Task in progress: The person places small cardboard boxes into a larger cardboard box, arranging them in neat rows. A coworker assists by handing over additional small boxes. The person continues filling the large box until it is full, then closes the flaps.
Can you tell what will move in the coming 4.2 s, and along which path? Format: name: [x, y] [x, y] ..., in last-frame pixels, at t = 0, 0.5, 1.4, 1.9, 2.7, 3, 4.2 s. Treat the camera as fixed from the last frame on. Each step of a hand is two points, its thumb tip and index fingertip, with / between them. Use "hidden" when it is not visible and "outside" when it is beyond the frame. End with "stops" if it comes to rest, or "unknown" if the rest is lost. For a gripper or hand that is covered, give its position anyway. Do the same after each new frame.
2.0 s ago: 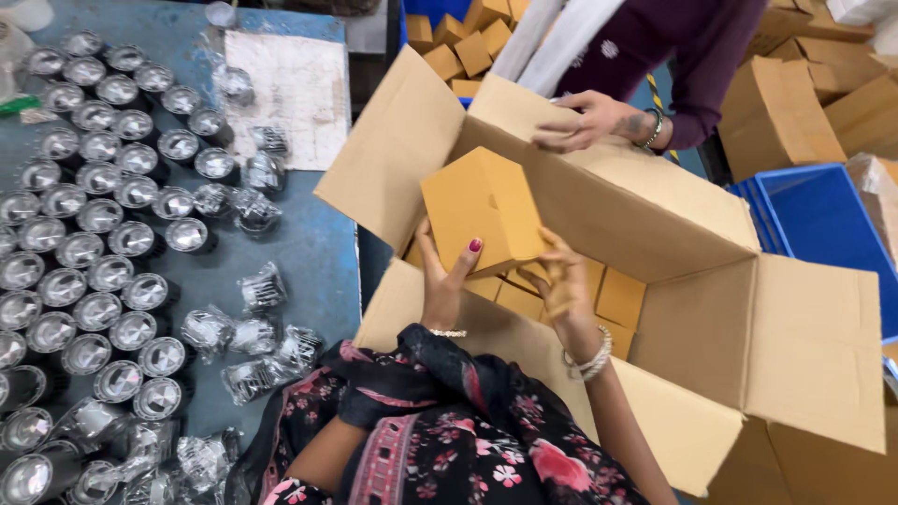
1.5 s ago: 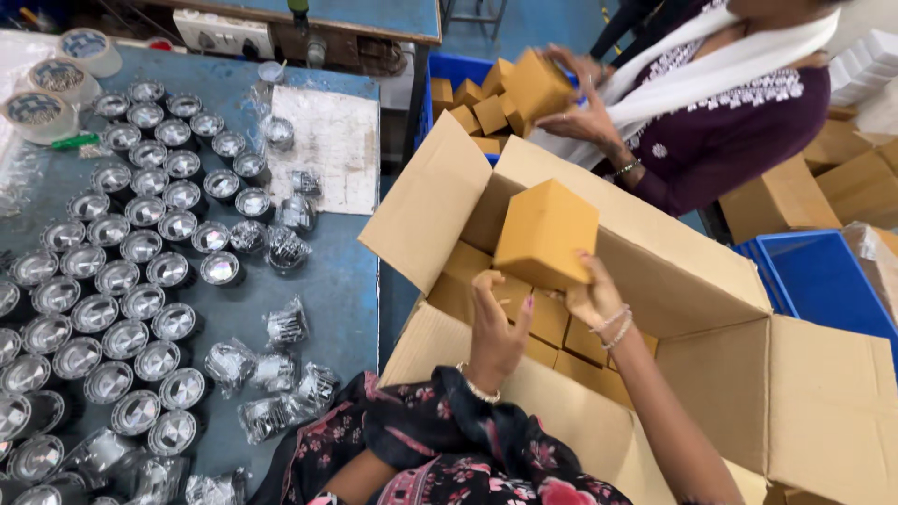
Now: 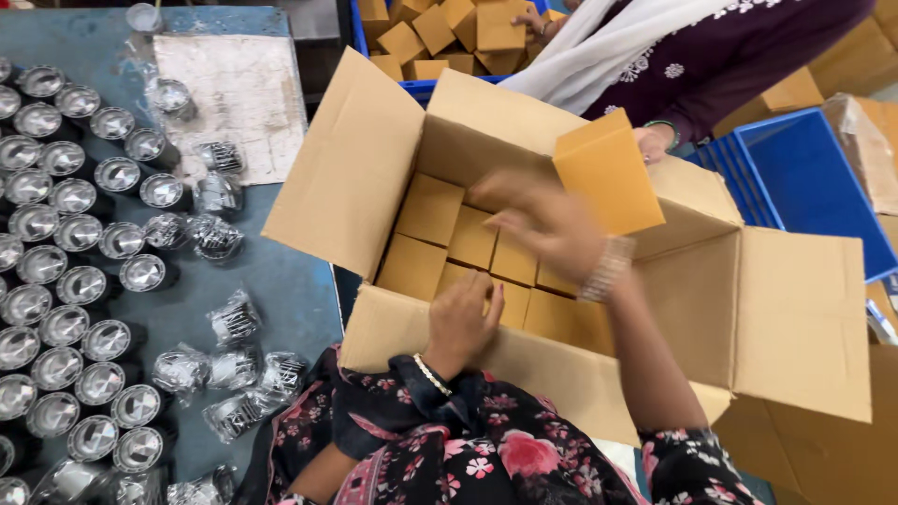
small brown cardboard box: [608, 174] [577, 202] [427, 256] stops
small brown cardboard box: hidden [798, 124] [798, 124] [798, 124] [628, 226] [560, 209] [483, 279]
left hand: [503, 286]/[490, 291] [569, 255]/[501, 203] [517, 240]/[475, 198] [523, 241]/[491, 207] [529, 248]/[508, 203] [543, 272]/[514, 212] [452, 226]/[452, 222]
right hand: [515, 235]/[506, 204] [605, 196]/[607, 158] [488, 299]/[505, 311] [724, 203]/[740, 191] [578, 276]/[631, 232] [578, 227]/[594, 195] [513, 227]/[543, 208]

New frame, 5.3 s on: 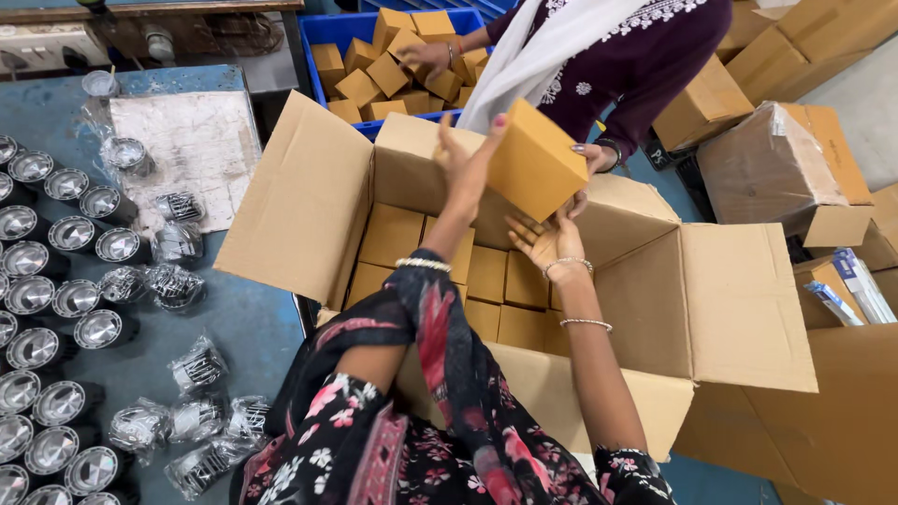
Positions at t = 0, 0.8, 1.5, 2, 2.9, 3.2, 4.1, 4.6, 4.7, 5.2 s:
small brown cardboard box: [535, 159] [512, 265] [482, 320] stops
small brown cardboard box: hidden hidden [516, 66] [535, 113] [572, 203] [569, 245] [505, 255] [496, 258] [494, 257] [477, 253]
left hand: [506, 123]/[449, 109] [501, 216]/[502, 196] [482, 208]/[470, 202] [488, 212]/[473, 205] [580, 205]/[567, 175] [545, 293]/[557, 258] [546, 369]/[532, 361] [553, 366]/[535, 358] [555, 363]/[539, 354] [557, 361]/[541, 353]
right hand: [558, 199]/[533, 201] [537, 262]/[524, 245] [517, 283]/[517, 283] [706, 116]/[683, 141] [598, 230]/[600, 205] [623, 247]/[591, 229] [527, 255]/[541, 223] [502, 271]/[502, 263] [498, 269]/[494, 270] [492, 274]/[514, 299]

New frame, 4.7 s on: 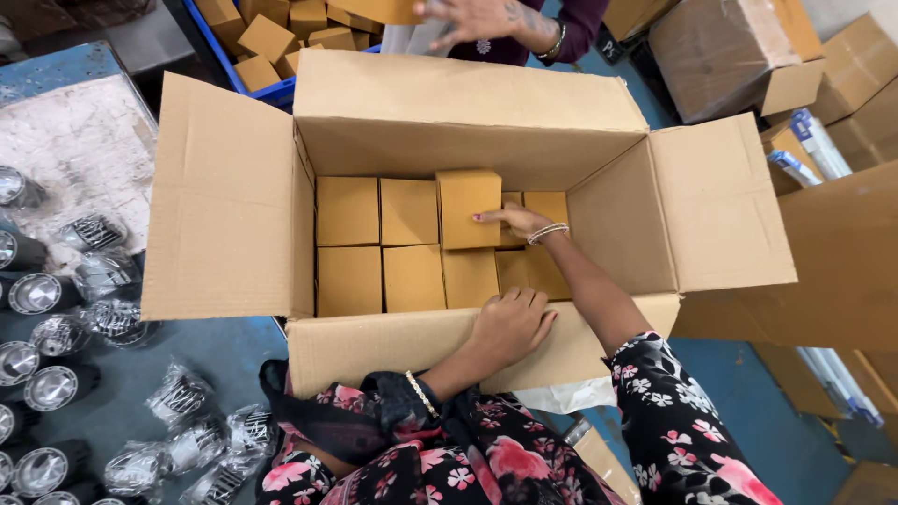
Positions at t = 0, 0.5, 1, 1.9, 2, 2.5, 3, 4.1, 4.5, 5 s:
small brown cardboard box: [469, 209] [448, 208] [492, 219] stops
small brown cardboard box: hidden [508, 77] [550, 172] [609, 236] [589, 239] [541, 257] [547, 265] [561, 275] stops
small brown cardboard box: hidden hidden hidden hidden hidden hidden [433, 30] [433, 30] [540, 168] [536, 245]
left hand: [553, 316]/[535, 309] [555, 313]/[537, 308] [557, 309]/[550, 290] [582, 344]/[538, 273] [578, 350]/[555, 301] [589, 339]/[573, 298] [584, 342]/[570, 298] stops
right hand: [475, 218]/[470, 217] [469, 223]/[496, 244] [616, 158]/[595, 157] [583, 248]/[591, 182] [571, 250]/[574, 189] [532, 257]/[531, 226] [533, 261]/[518, 236] [542, 210]/[533, 207] [607, 154]/[563, 158] [566, 240]/[542, 221]

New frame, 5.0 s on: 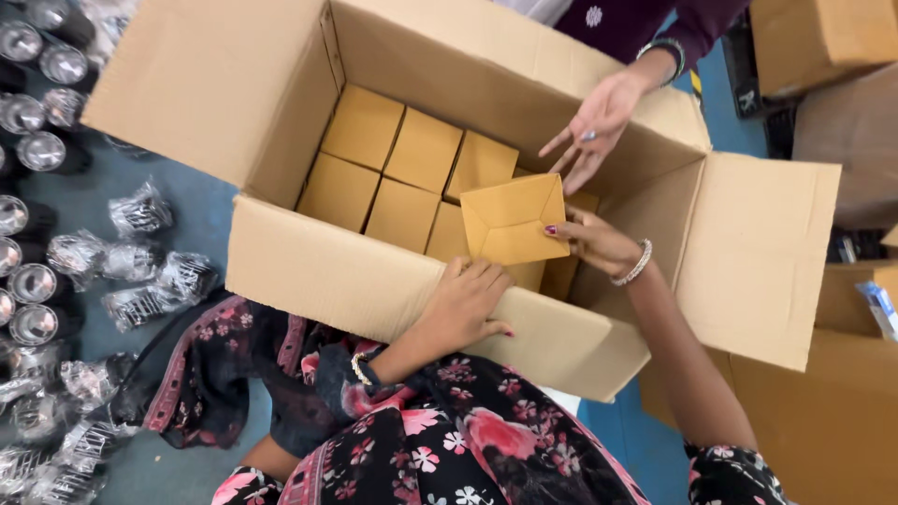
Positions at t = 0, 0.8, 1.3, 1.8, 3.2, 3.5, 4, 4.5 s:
small brown cardboard box: [515, 220] [546, 210] [554, 189] [557, 205] [587, 220] [538, 210] [525, 190] [525, 190]
small brown cardboard box: hidden hidden [576, 109] [576, 109] [576, 109] [576, 109] [576, 109] [571, 205]
right hand: [548, 233]/[542, 210] [581, 193]/[601, 195] [570, 190]/[564, 205] [589, 177]/[581, 188] [621, 234]/[620, 224] [557, 228]/[579, 197] [662, 161]/[606, 144] [613, 212]/[605, 211]

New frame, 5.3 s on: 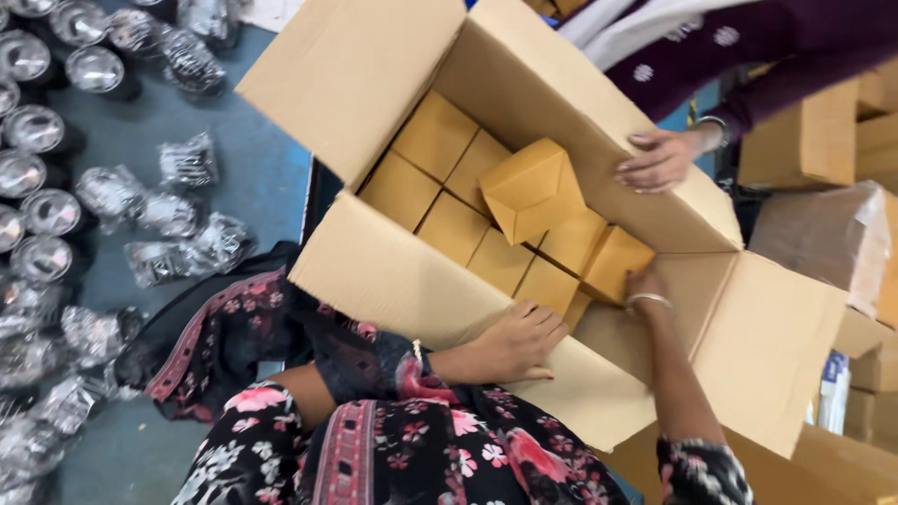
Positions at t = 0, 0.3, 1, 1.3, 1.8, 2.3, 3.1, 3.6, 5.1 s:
small brown cardboard box: [532, 191] [532, 191] [591, 246] [597, 318] [593, 319] [591, 329] stops
small brown cardboard box: hidden hidden hidden hidden [532, 213] [532, 213] [452, 128] stops
small brown cardboard box: hidden hidden hidden hidden hidden hidden hidden [507, 36] [440, 199]
left hand: [549, 383]/[559, 333] [546, 385]/[556, 336] [542, 384]/[552, 333] [544, 383]/[550, 335] [545, 384]/[553, 333] [554, 384]/[562, 341] [551, 382]/[563, 336] [487, 153]/[428, 100] [529, 332]/[546, 319]
right hand: [628, 258]/[626, 270] [618, 237]/[625, 253] [604, 237]/[635, 208] [618, 325]/[640, 302] [616, 334]/[622, 318] [600, 253]/[622, 251] [482, 157]/[474, 151] [613, 101]/[551, 102] [444, 165]/[450, 121]

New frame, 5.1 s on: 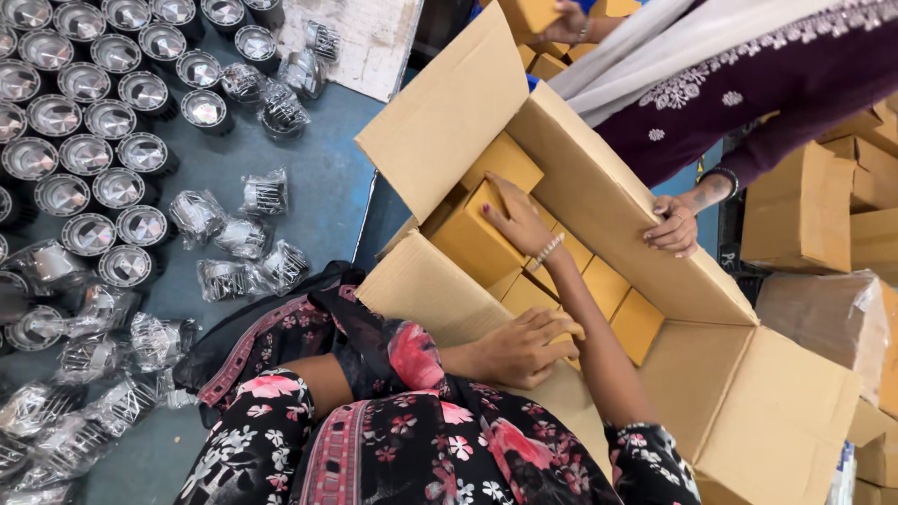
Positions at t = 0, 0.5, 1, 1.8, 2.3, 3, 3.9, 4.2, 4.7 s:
small brown cardboard box: [529, 14] [529, 14] [561, 171] [530, 267] [565, 238] [574, 213] stops
small brown cardboard box: hidden hidden hidden hidden hidden [574, 18] [534, 260] [549, 271] [536, 269]
left hand: [552, 368]/[570, 356] [546, 375]/[557, 371] [546, 371]/[552, 369] [544, 370]/[547, 369] [545, 367]/[546, 366] [546, 372]/[549, 371] [551, 345]/[568, 340] [548, 245]/[519, 192] [532, 283]/[512, 254]
right hand: [485, 208]/[493, 171] [456, 238]/[476, 173] [530, 202]/[526, 185] [551, 293]/[574, 272] [585, 251]/[577, 247] [608, 269]/[590, 252] [568, 245]/[588, 209] [567, 274]/[566, 229] [531, 290]/[535, 247]

